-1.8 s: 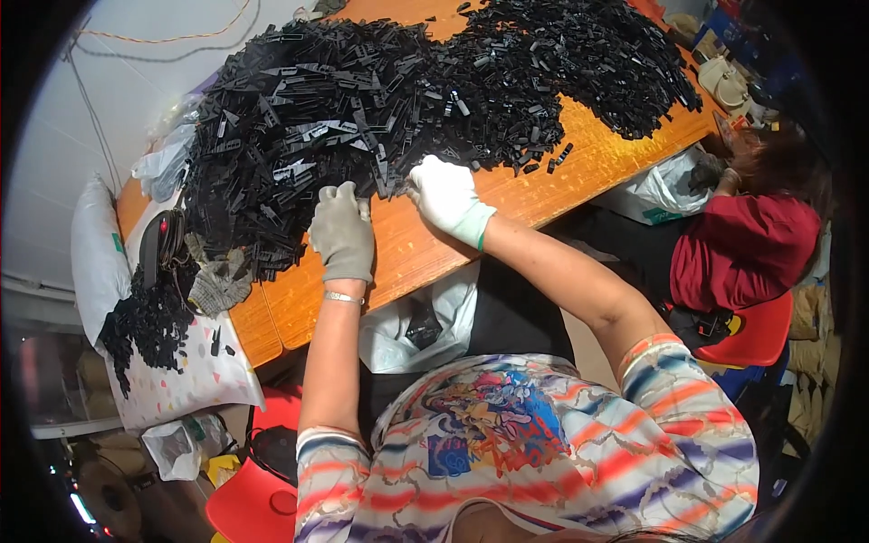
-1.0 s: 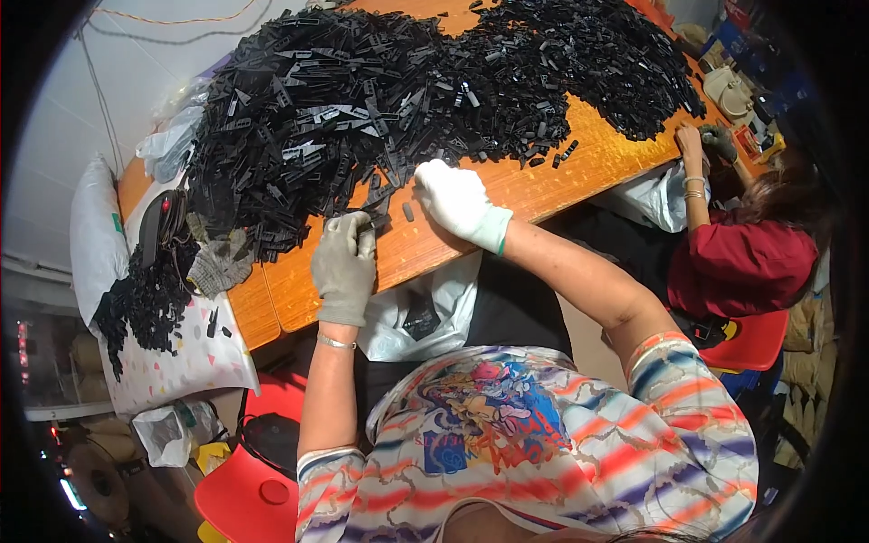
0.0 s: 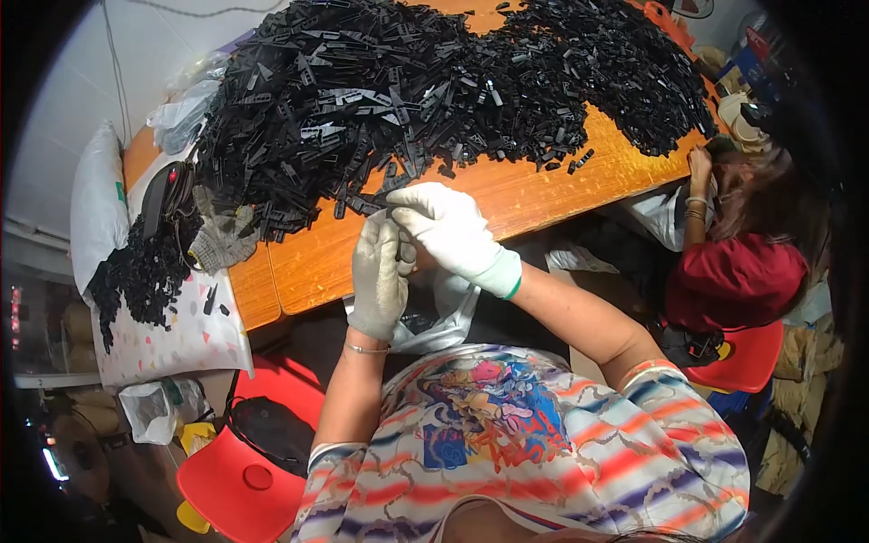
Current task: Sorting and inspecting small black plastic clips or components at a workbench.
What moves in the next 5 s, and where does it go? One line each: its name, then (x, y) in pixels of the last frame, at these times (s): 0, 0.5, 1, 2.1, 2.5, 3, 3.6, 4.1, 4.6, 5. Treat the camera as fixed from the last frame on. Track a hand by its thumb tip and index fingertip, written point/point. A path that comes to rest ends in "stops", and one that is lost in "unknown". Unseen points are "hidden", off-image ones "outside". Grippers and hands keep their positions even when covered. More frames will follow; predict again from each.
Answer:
long black plastic clip: (361, 205) (361, 205) (361, 205) (361, 205) (366, 210) (368, 221) (374, 225) (377, 224) (382, 221) (398, 222)
small black plastic piece: (424, 200) (424, 200) (424, 200) (419, 197) (407, 205) (392, 217) (370, 205) (373, 209) (378, 206) hidden
left hand: (386, 222)/(397, 211) (395, 233)/(405, 242) (417, 223)/(430, 237) (392, 297)/(393, 280) (361, 211)/(355, 195) (363, 216)/(358, 205) (366, 218)/(376, 209) (372, 226)/(380, 218) (377, 227)/(384, 219) (385, 233)/(395, 240)
right hand: (403, 211)/(397, 197) (404, 239)/(409, 227) (427, 229)/(434, 221) (419, 220)/(422, 219) (426, 209)/(424, 208) (410, 217)/(402, 217) (389, 211)/(382, 201) (388, 214)/(381, 203) (390, 215)/(382, 203) (397, 245)/(402, 230)

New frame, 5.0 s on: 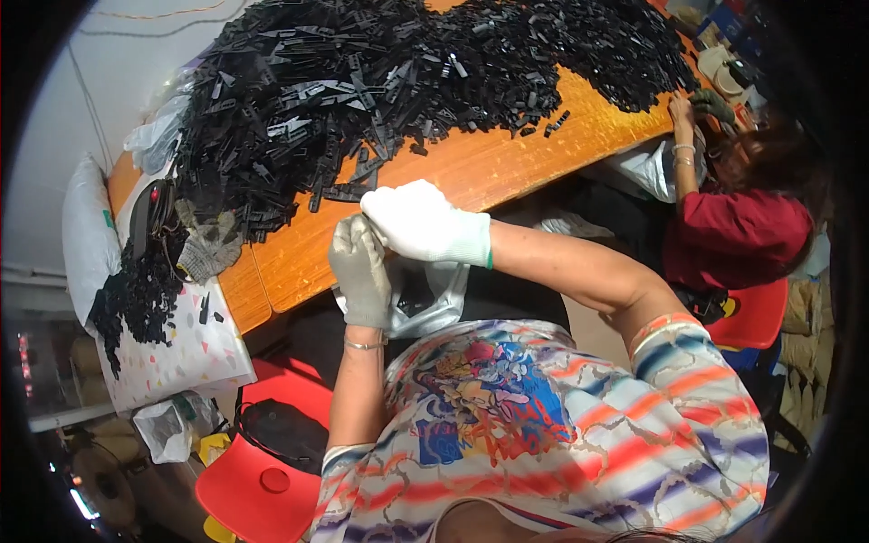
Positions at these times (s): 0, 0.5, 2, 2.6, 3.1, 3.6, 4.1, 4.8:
long black plastic clip: (372, 205) (391, 205) hidden hidden hidden hidden hidden hidden
long black plastic clip: (341, 195) (341, 195) (355, 176) (365, 199) (369, 206) (366, 206) (367, 207) (388, 219)
left hand: (363, 218)/(375, 224) (387, 210)/(399, 212) (353, 171)/(345, 169) (373, 197)/(373, 188) (368, 213)/(373, 199) (360, 216)/(369, 204) (364, 215)/(373, 206) (375, 209)/(390, 218)
right hand: (377, 229)/(380, 213) (405, 188)/(402, 183) (402, 161)/(397, 159) (386, 194)/(383, 197) (384, 205)/(375, 208) (389, 187)/(389, 188) (380, 194)/(376, 189) (390, 223)/(393, 213)

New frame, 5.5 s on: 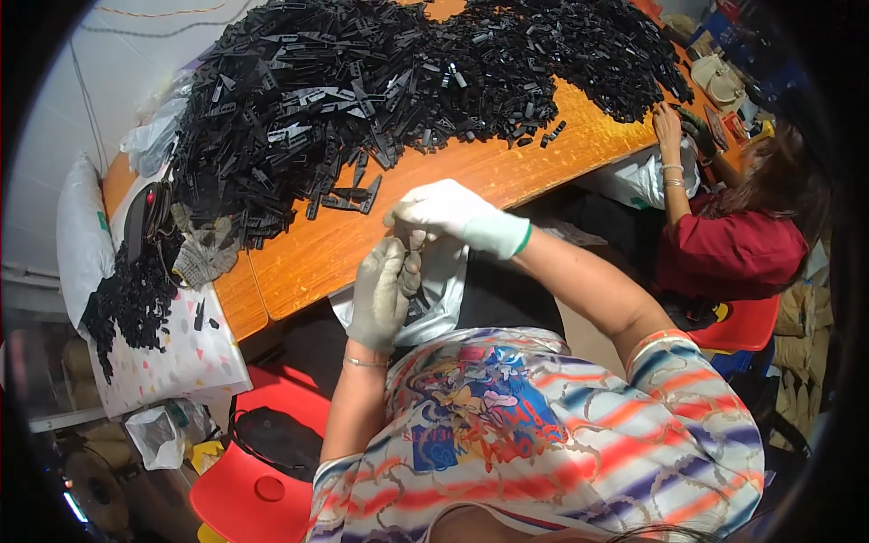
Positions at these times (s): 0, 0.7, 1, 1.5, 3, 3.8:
long black plastic clip: (350, 194) (350, 194) (347, 194) (349, 226) (363, 232) (352, 231)
small black plastic piece: hidden hidden hidden (404, 183) hidden (359, 213)
left hand: (390, 237)/(407, 244) (354, 265)/(349, 242) (338, 210)/(335, 196) (347, 236)/(338, 228) (355, 229)/(356, 222) (346, 229)/(360, 219)
right hand: (401, 210)/(396, 225) (404, 150)/(420, 147) (399, 150)/(409, 144) (413, 161)/(426, 165) (386, 240)/(367, 224) (376, 204)/(370, 199)

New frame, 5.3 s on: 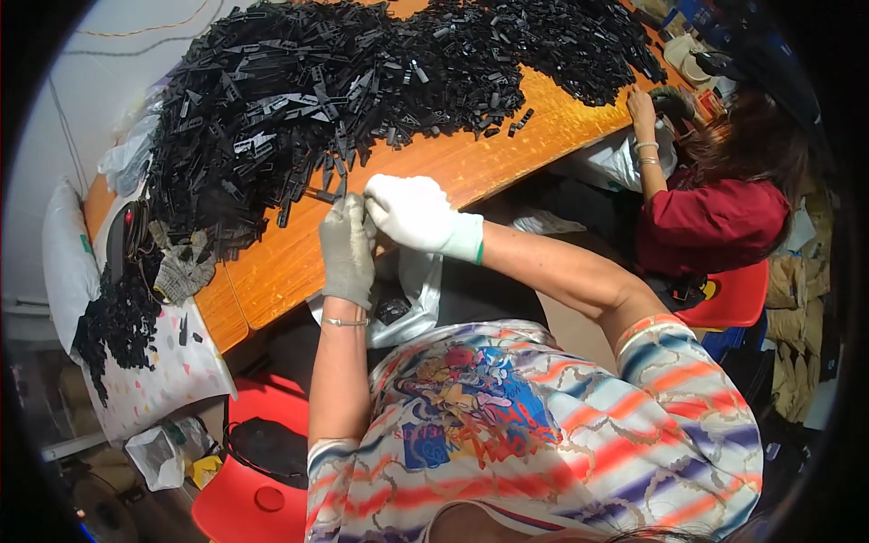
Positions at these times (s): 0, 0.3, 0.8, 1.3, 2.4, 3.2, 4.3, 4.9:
long black plastic clip: (341, 186) (341, 186) (341, 186) (341, 186) (353, 204) (352, 207) hidden hidden
left hand: (353, 194)/(368, 206) (357, 223)/(373, 227) (364, 275)/(366, 268) (344, 224)/(327, 208) (357, 210)/(355, 200) (356, 213)/(351, 206) (358, 219)/(366, 214) (369, 185)/(379, 188)
right hand: (369, 205)/(373, 197) (378, 201)/(368, 206) (380, 225)/(384, 222) (387, 144)/(397, 141) (376, 213)/(374, 207) (380, 229)/(362, 212) (372, 220)/(376, 211) (386, 179)/(390, 174)

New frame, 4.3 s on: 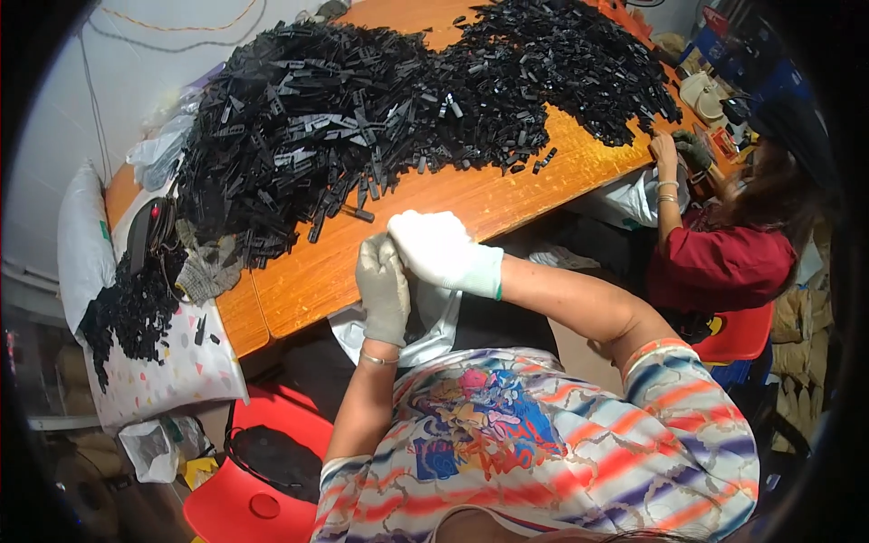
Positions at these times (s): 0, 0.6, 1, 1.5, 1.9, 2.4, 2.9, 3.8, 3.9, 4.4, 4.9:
long black plastic clip: (357, 213) (357, 213) (357, 213) (357, 213) (362, 220) (367, 241) (379, 231) (363, 228) (362, 231) (365, 234) (375, 239)
left hand: (385, 243)/(393, 238) (398, 211)/(408, 214) (390, 256)/(404, 265) (363, 290)/(359, 267) (354, 221)/(356, 207) (358, 241)/(353, 227) (380, 240)/(369, 237) (362, 231)/(374, 221) (354, 233)/(369, 220) (363, 235)/(377, 232) (379, 223)/(392, 236)
right hand: (399, 244)/(404, 236) (415, 206)/(418, 202) (395, 245)/(399, 256) (427, 167)/(422, 163) (409, 187)/(408, 184) (415, 192)/(417, 186) (410, 202)/(416, 191) (387, 215)/(383, 220) (382, 210)/(376, 209) (376, 226)/(373, 215) (391, 231)/(396, 225)

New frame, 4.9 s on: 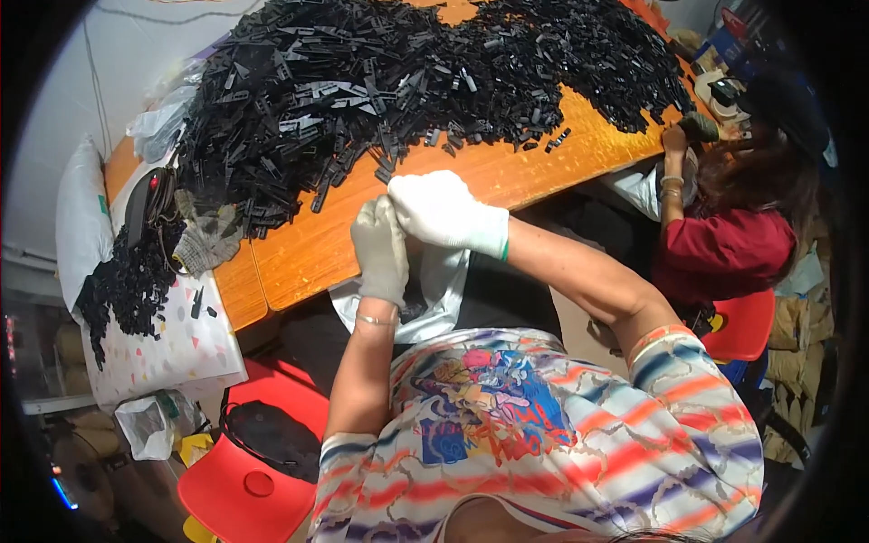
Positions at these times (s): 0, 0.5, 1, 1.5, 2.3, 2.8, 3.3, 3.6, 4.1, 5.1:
long black plastic clip: (384, 176) (384, 176) (384, 176) (397, 187) (371, 200) (365, 212) (369, 203) (368, 202) (378, 207) (400, 216)
left hand: (385, 195)/(398, 209) (386, 222)/(398, 228) (390, 278)/(386, 259) (381, 191)/(386, 181) (377, 208)/(367, 192) (355, 202)/(369, 198) (369, 206)/(380, 199) (370, 209)/(376, 200) (373, 212)/(378, 205) (388, 217)/(401, 219)
right hand: (398, 204)/(403, 197) (413, 195)/(403, 207) (415, 206)/(417, 204) (425, 148)/(423, 143) (413, 163)/(414, 164) (386, 183)/(386, 176) (383, 188)/(379, 178) (383, 198)/(380, 189) (383, 212)/(384, 195) (421, 189)/(408, 199)

